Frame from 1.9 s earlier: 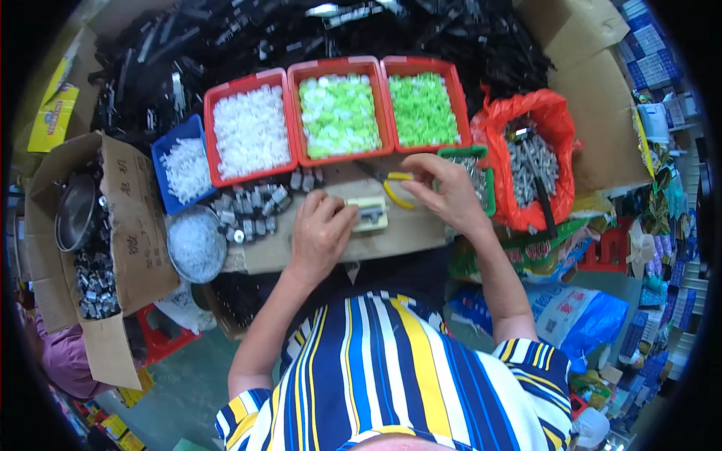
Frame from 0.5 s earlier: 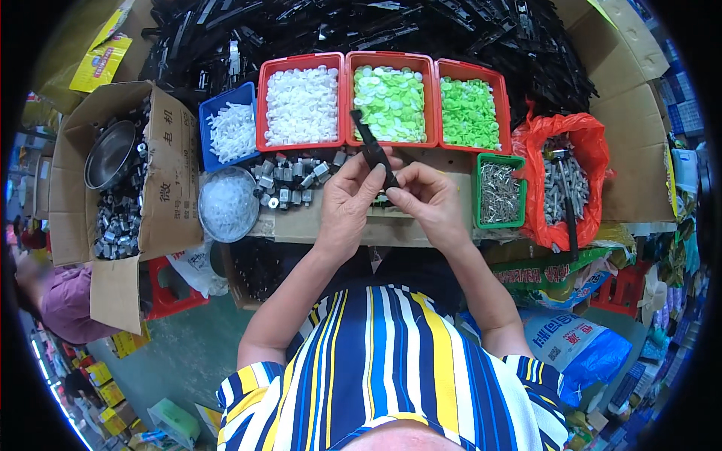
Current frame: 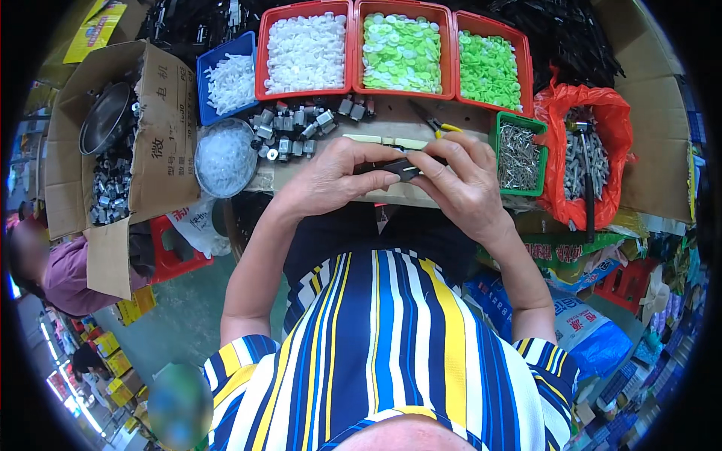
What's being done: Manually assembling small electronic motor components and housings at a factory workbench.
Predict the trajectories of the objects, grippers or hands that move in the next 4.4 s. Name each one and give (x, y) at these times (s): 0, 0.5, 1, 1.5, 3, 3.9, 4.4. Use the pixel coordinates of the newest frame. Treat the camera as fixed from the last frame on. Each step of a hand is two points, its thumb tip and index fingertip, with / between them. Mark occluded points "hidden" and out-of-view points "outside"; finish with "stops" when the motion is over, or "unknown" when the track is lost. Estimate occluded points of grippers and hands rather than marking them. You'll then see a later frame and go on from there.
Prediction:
black plastic housing cover: (389, 170) (388, 152) (396, 154) stops
yellow-tipped mallet: (588, 177) (588, 177) (588, 177) (588, 168) (448, 185) (446, 168) (456, 195)
left hand: (397, 177)/(405, 156) (333, 129)/(336, 112) (382, 165)/(376, 125) (413, 195)/(390, 129) (417, 193)/(394, 131) (389, 201)/(386, 169) (382, 186)/(383, 155)
right hand: (420, 181)/(415, 152) (410, 165)/(413, 145) (414, 166)/(417, 139) (587, 166)/(595, 162) (455, 192)/(456, 175) (440, 176)/(454, 179) (441, 199)/(461, 202)

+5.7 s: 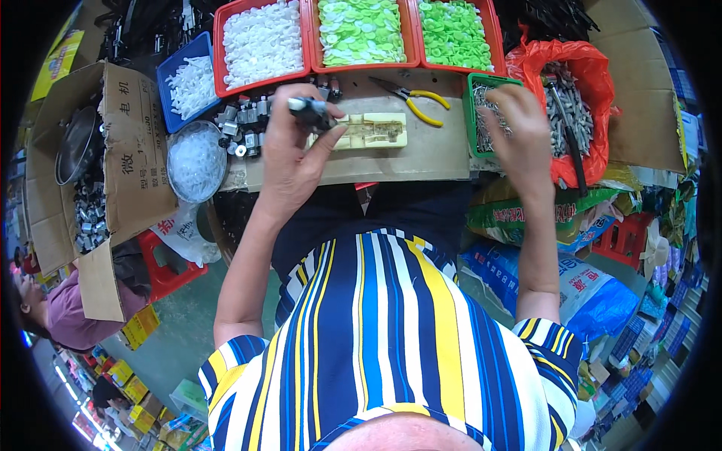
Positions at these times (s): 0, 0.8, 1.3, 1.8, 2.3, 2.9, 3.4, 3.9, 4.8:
black plastic housing cover: (316, 116) (319, 124) (347, 131) (340, 139) (329, 202) hidden hidden hidden hidden
black housing with motor and gears: (310, 118) (314, 125) (350, 132) (342, 140) (332, 203) hidden hidden hidden hidden
yellow-handled pliers: (411, 98) (421, 101) (409, 111) (392, 142) (400, 169) (422, 101) (410, 99) stops
left hand: (343, 130)/(324, 100) (338, 135)/(324, 119) (355, 152)/(350, 112) (355, 139)/(346, 143) (338, 162)/(367, 195) (275, 201)/(267, 191) (297, 115)/(293, 111) (303, 113)/(296, 107) (320, 124)/(305, 112)
right hand: (486, 109)/(492, 96) (432, 112)/(430, 106) (440, 131)/(420, 116) (412, 154)/(407, 149) (420, 179)/(417, 175) (439, 116)/(436, 105) (433, 92)/(432, 77) outside outside

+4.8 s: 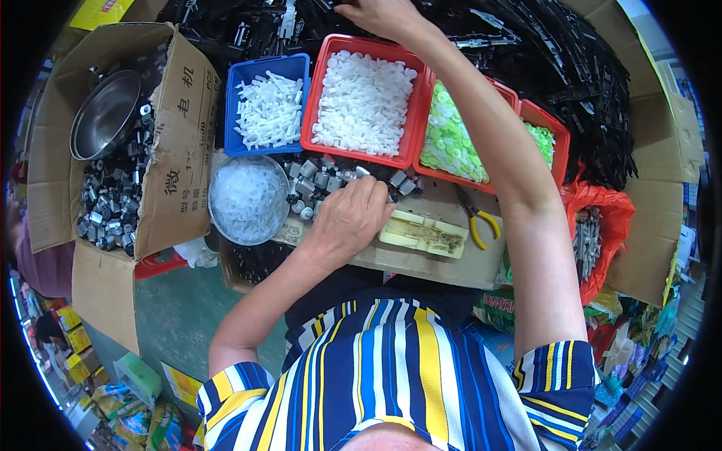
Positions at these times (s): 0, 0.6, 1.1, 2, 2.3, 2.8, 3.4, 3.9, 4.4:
black plastic housing shell: hidden hidden (443, 258) (421, 250) (423, 248) (434, 267) (426, 252) (435, 256) (435, 256)
small silver motor: hidden hidden (384, 195) (374, 227) (381, 226) (404, 227) (399, 222) (398, 223) (400, 228)
left hand: (386, 208)/(378, 194) (382, 211)/(375, 196) (376, 196)/(372, 187) (368, 220)/(363, 203) (368, 211)/(369, 202) (393, 209)/(390, 207) (394, 213)/(392, 211) (392, 217)/(386, 214) (389, 129)/(385, 125)
right hand: (339, 6)/(352, 1) (398, 41)/(397, 23) (464, 245)/(463, 233) (438, 245)/(436, 233) (438, 248)/(432, 233) (406, 236)/(414, 219) (403, 230)/(405, 218) (512, 231)/(518, 224) (536, 239)/(539, 235)

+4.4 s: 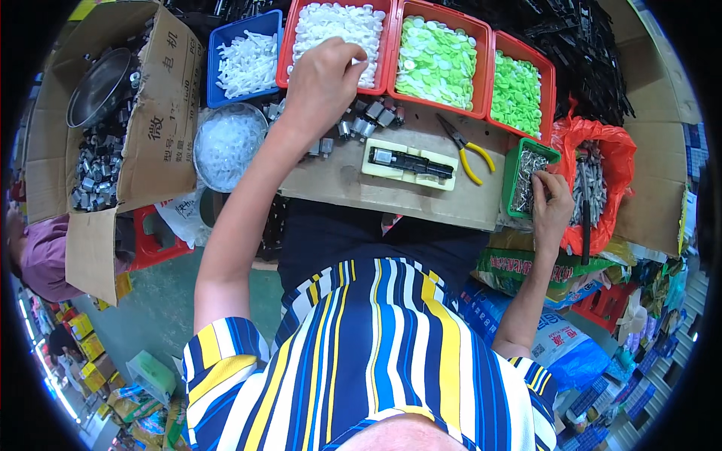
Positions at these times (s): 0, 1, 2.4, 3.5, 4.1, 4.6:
small white gear: hidden hidden (396, 134) (402, 150) (395, 157) (397, 158)
thin metal pin: hidden (501, 147) (402, 132) (404, 153) hidden hidden
left hand: (364, 64)/(359, 62) (359, 52)/(352, 46) (386, 134)/(386, 125) (394, 176)/(397, 148) (381, 184)/(393, 165) (387, 180)/(390, 165)
right hand: (537, 178)/(539, 175) (510, 156)/(510, 147) (416, 141)/(415, 134) (410, 161)/(414, 155) (406, 161)/(410, 155) (426, 164)/(430, 157)

